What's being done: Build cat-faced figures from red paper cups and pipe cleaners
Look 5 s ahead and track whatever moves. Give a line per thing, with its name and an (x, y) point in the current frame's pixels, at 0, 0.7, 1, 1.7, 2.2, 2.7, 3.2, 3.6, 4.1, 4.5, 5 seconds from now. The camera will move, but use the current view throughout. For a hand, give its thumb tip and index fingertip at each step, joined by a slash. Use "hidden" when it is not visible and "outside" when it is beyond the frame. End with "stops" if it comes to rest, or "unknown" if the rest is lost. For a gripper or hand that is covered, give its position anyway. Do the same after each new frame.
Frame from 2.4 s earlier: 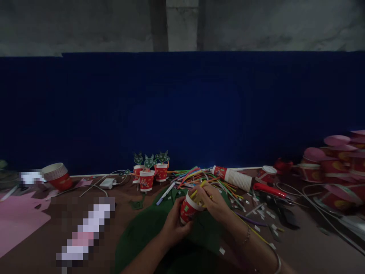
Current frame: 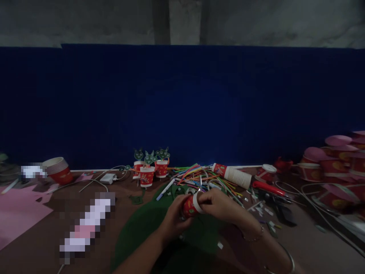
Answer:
red paper cup: (191, 205) (192, 207) (189, 206) (182, 195) (182, 196) (173, 194) (183, 202) (185, 204) (185, 204) (186, 206) (186, 208)
yellow pipe cleaner: hidden hidden hidden (189, 189) (184, 198) (176, 217) (190, 222) (190, 223) (188, 222) (193, 226) (194, 228)
left hand: (191, 218)/(192, 196) (192, 218)/(195, 197) (190, 215)/(193, 197) (186, 204)/(180, 189) (188, 208)/(178, 189) (182, 201)/(173, 189) (190, 211)/(182, 192) (193, 217)/(186, 195) (195, 217)/(187, 193) (191, 216)/(185, 196) (194, 217)/(189, 196)
right hand: (203, 207)/(198, 214) (200, 204)/(197, 213) (197, 200)/(191, 195) (191, 201)/(190, 196) (180, 211)/(181, 223) (184, 254)/(187, 265) (186, 205)/(188, 207) (192, 193)/(192, 187) (188, 197)/(188, 200) (195, 199)/(190, 201) (195, 197)/(192, 202)

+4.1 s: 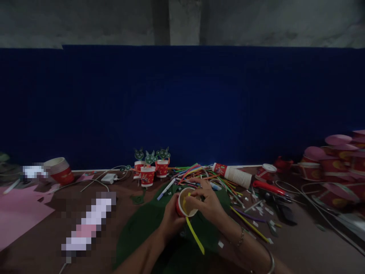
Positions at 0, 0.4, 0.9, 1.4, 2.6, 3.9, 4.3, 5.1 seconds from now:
yellow pipe cleaner: (189, 221) (194, 225) (194, 227) (196, 227) (197, 224) (197, 217) (201, 218) (192, 207)
left hand: (195, 216)/(187, 193) (192, 216)/(186, 196) (194, 216)/(190, 195) (193, 217)/(189, 196) (192, 214)/(187, 196) (191, 213)/(182, 190) (191, 216)/(185, 194) (190, 208)/(181, 189)
right hand: (188, 197)/(188, 200) (195, 198)/(190, 200) (195, 197)/(192, 201) (198, 196)/(194, 200) (193, 194)/(190, 198) (196, 192)/(191, 194) (194, 201)/(187, 198) (194, 201)/(190, 202)

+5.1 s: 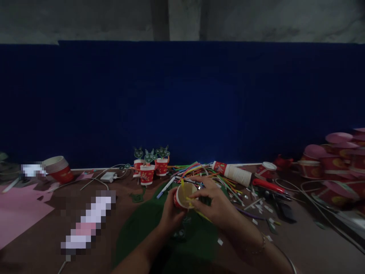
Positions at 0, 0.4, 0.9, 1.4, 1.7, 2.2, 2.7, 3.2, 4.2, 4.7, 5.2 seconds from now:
red paper cup: (183, 197) (187, 204) (187, 206) (190, 207) (190, 206) (190, 207) (191, 207) (191, 206) (193, 207) (189, 203) (179, 197)
yellow pipe cleaner: (192, 205) (201, 217) (200, 219) (202, 223) (204, 224) (204, 222) (205, 222) (204, 223) (189, 218) (179, 204) (171, 194)
left hand: (190, 207)/(181, 188) (193, 215)/(187, 194) (195, 218)/(189, 195) (195, 221)/(193, 196) (194, 219)/(192, 194) (194, 218)/(192, 193) (193, 218)/(193, 193) (193, 217)/(193, 193) (194, 228)/(197, 202) (188, 216)/(192, 196) (186, 203)/(183, 194)
right hand: (194, 200)/(190, 201) (195, 190)/(193, 186) (192, 197)/(189, 197) (198, 201)/(196, 205) (197, 200)/(195, 204) (194, 196)/(192, 204) (195, 196)/(194, 204) (195, 196)/(193, 202) (198, 190)/(191, 191) (197, 194)/(194, 196) (191, 191)/(194, 195)

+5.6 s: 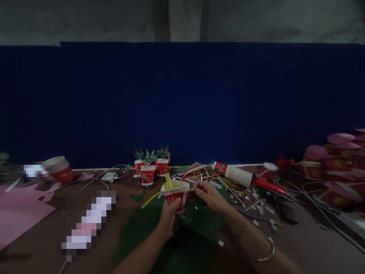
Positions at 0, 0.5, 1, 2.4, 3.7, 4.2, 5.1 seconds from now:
red paper cup: (176, 196) (182, 198) (191, 205) (185, 195) (192, 186) (190, 193) (190, 205)
yellow pipe cleaner: (166, 189) (173, 194) (183, 199) (179, 191) (184, 180) (182, 184) (186, 186)
left hand: (180, 198)/(182, 192) (188, 205)/(184, 192) (195, 219)/(193, 200) (191, 206)/(188, 193) (186, 189)/(182, 179) (184, 200)/(185, 190) (185, 194)/(183, 194)
right hand: (193, 188)/(196, 192) (197, 191)/(194, 192) (195, 190)/(191, 186) (188, 202)/(191, 190) (197, 192)/(189, 176) (197, 198)/(185, 181) (195, 205)/(189, 178)

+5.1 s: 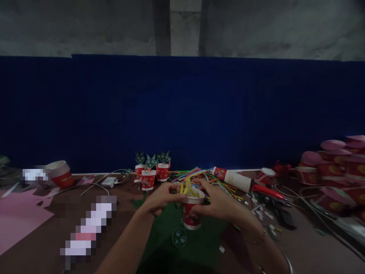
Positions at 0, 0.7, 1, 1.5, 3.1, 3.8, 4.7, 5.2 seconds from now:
red paper cup: (192, 209) (183, 192) (185, 193) (183, 191) (177, 188) (169, 196) (166, 193) (166, 193)
yellow pipe cleaner: (188, 190) (185, 181) (185, 182) (181, 178) (177, 178) (168, 187) stops
left hand: (187, 198)/(185, 198) (190, 189)/(176, 167) (191, 193)/(181, 168) (188, 193)/(175, 165) (182, 190)/(179, 183) (169, 206)/(155, 192) (179, 199)/(182, 198) (184, 199)/(186, 203)
right hand: (196, 208)/(191, 182) (201, 194)/(195, 181) (200, 180)/(198, 181) (211, 166)/(204, 166) (201, 182)/(198, 182) (187, 228)/(182, 224) (200, 193)/(198, 193) (193, 202)/(192, 199)

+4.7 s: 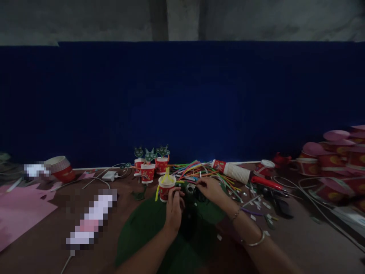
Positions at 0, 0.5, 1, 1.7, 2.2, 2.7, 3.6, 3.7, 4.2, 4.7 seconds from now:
white tape roll: (214, 182) (214, 182) (212, 182) (207, 170) (189, 182) (191, 184) (191, 185) (191, 185) (189, 185) (196, 178)
left hand: (177, 192)/(180, 190) (182, 191)/(184, 196) (182, 191)/(186, 196) (183, 192)/(185, 197) (181, 194)/(181, 180) (185, 199)/(189, 186) (184, 197)/(189, 192) (185, 196)/(187, 193) (185, 194)/(185, 195) (177, 189)/(178, 191)
right hand: (198, 185)/(196, 186) (191, 194)/(191, 191) (210, 185)/(213, 184) (205, 176)/(205, 174) (190, 193)/(185, 185) (190, 192)/(188, 193) (192, 193)/(188, 192) (191, 194)/(187, 193) (191, 195)/(186, 194) (200, 183)/(194, 179)

